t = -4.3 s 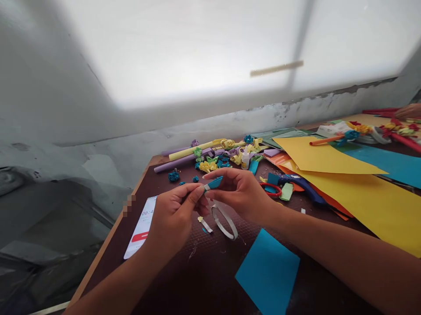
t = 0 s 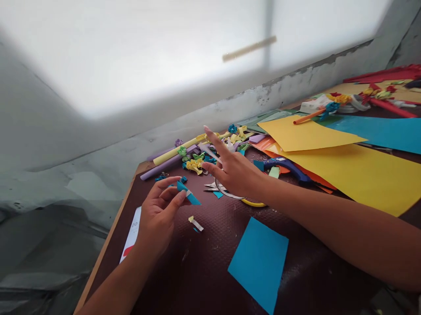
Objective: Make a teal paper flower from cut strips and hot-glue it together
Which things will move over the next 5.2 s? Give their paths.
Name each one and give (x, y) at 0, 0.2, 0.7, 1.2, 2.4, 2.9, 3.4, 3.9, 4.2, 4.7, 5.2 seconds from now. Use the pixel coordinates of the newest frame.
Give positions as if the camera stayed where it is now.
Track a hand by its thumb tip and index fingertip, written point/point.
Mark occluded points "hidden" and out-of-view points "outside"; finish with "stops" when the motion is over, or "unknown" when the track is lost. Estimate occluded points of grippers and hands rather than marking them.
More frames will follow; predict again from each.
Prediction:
folded teal paper strip bundle: (187, 192) (189, 193) (192, 195) (192, 193) (182, 199) (180, 200) (184, 196) (183, 197) (187, 199) (195, 198) (197, 192)
long white tape strip: (222, 189) (221, 187) hidden hidden (212, 168) stops
left hand: (188, 190)/(181, 179) (188, 192)/(175, 186) (190, 193)/(178, 193) (189, 192)/(181, 196) (194, 197)/(192, 196) (192, 199)/(191, 200) (190, 198)/(191, 197) (189, 196)/(191, 195) (185, 198)/(187, 194) (194, 200)/(193, 196) (191, 192)/(189, 193)
right hand: (205, 164)/(206, 135) (205, 163)/(205, 157) (218, 166)/(208, 162) (195, 195)/(190, 180) (195, 197)/(190, 197) (193, 200)/(189, 200) (198, 193)/(192, 196) (199, 196)/(195, 199) (200, 194)/(197, 196) (200, 184)/(201, 187) (196, 198)/(196, 187)

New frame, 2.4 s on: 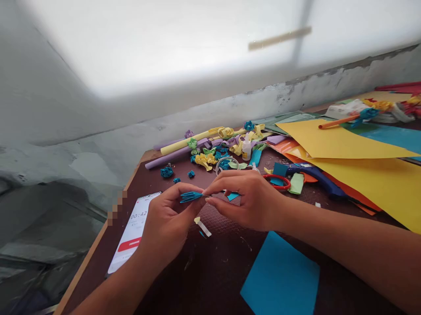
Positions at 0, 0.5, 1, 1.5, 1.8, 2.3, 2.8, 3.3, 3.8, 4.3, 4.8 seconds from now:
folded teal paper strip bundle: (193, 197) (191, 198) (196, 194) (195, 195) (198, 198) (208, 198) (211, 191) (198, 205) (199, 204) (201, 205) (199, 208)
left hand: (207, 197)/(204, 195) (204, 199)/(204, 200) (203, 197)/(204, 196) (202, 195)/(203, 194) (196, 196)/(199, 192) (206, 200)/(206, 196) (205, 190)/(202, 191) (197, 193)/(203, 219) (197, 196)/(199, 222) (197, 199)/(200, 223) (195, 201)/(201, 223)
right hand: (210, 198)/(203, 197) (208, 201)/(202, 200) (214, 193)/(206, 195) (214, 197)/(209, 200) (215, 194)/(211, 196) (217, 183)/(216, 186) (210, 198)/(212, 186) (210, 206)/(195, 209) (210, 207)/(198, 212) stops

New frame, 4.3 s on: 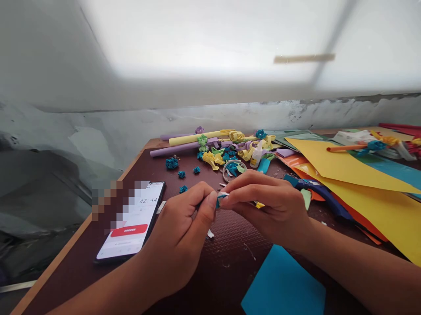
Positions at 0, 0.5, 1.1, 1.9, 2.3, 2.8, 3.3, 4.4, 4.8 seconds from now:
folded teal paper strip bundle: (219, 201) (218, 203) (220, 204) (222, 203) (223, 206) (225, 211) (225, 211) (220, 182) (223, 189)
left hand: (215, 194)/(213, 220) (214, 195)/(216, 220) (216, 197)/(216, 224) (217, 196)/(214, 222) (215, 206)/(215, 228) (220, 203)/(223, 232) (218, 201)/(222, 229) (215, 186)/(214, 206) (218, 191)/(222, 202)
right hand: (228, 204)/(223, 205) (229, 205)/(221, 204) (227, 207)/(225, 208) (227, 206)/(223, 210) (225, 205)/(223, 206) (234, 216)/(232, 216) (233, 219)/(232, 216) (219, 196)/(219, 189) (224, 183)/(223, 177)

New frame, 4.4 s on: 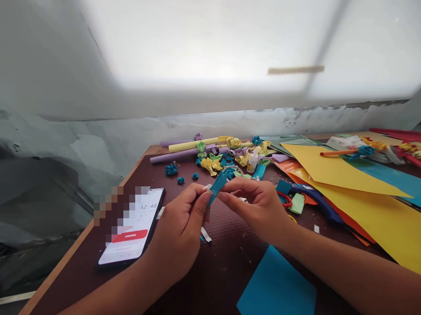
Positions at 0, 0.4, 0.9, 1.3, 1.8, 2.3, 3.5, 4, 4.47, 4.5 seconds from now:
folded teal paper strip bundle: (216, 188) (219, 194) (218, 193) (217, 195) (217, 197) (222, 195) (229, 210) (229, 215) (222, 198) (221, 198)
short white tape backing: hidden hidden hidden hidden hidden hidden (225, 198) (233, 190) (225, 184) (225, 184)
left hand: (211, 192)/(211, 211) (214, 197)/(219, 207) (215, 200)/(219, 190) (217, 203)/(222, 191) (223, 201)/(218, 203) (219, 198)/(218, 209) (221, 206)/(220, 222) (228, 212)/(222, 225) (212, 204)/(215, 205) (212, 203)/(214, 204)
right hand: (215, 201)/(215, 195) (219, 190)/(219, 184) (226, 186)/(223, 180) (226, 198)/(228, 189) (223, 197)/(223, 197) (219, 196)/(219, 187) (233, 184)/(226, 182) (240, 173)/(235, 172) (234, 171)/(238, 168) (234, 171)/(239, 168)

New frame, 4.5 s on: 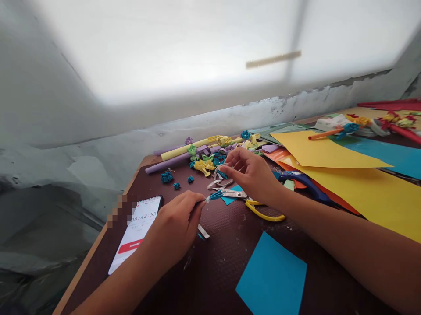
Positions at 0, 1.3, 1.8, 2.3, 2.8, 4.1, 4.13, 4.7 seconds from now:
folded teal paper strip bundle: (212, 197) (214, 209) (203, 191) (197, 188) (200, 188) (202, 187) (203, 187) (212, 199)
left hand: (203, 203)/(207, 204) (208, 209)/(210, 217) (199, 198)/(202, 200) (193, 198)/(195, 198) (195, 198)/(198, 197) (200, 190)/(201, 198) (200, 191)/(201, 199) (206, 194)/(207, 203)
right hand: (219, 170)/(225, 166) (215, 201)/(214, 205) (208, 210)/(205, 199) (202, 197)/(201, 195) (201, 195)/(209, 202) (204, 191)/(207, 197) (203, 193)/(207, 197) (211, 214)/(212, 197)

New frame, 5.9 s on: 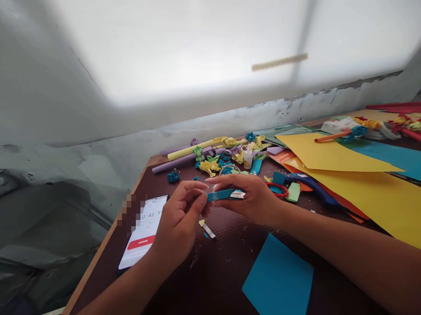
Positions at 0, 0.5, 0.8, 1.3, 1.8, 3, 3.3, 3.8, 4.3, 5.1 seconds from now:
folded teal paper strip bundle: (217, 195) (212, 189) (215, 189) (214, 189) (215, 188) (215, 196) (216, 195) (210, 195) (213, 194) (221, 186)
left hand: (207, 193)/(207, 190) (208, 192)/(207, 192) (215, 198)/(209, 195) (217, 200)/(212, 186) (217, 201)/(214, 181) (217, 199)/(219, 192) (221, 202)/(219, 194) (210, 198)/(211, 196) (212, 192)/(212, 199) (218, 207)/(217, 187)
right hand: (215, 205)/(207, 182) (219, 188)/(214, 185) (218, 192)/(219, 169) (217, 193)/(217, 175) (217, 193)/(213, 173) (219, 196)/(221, 201) (219, 197)/(221, 200) (220, 195)/(213, 195) (219, 196)/(210, 196) (214, 188)/(223, 183)

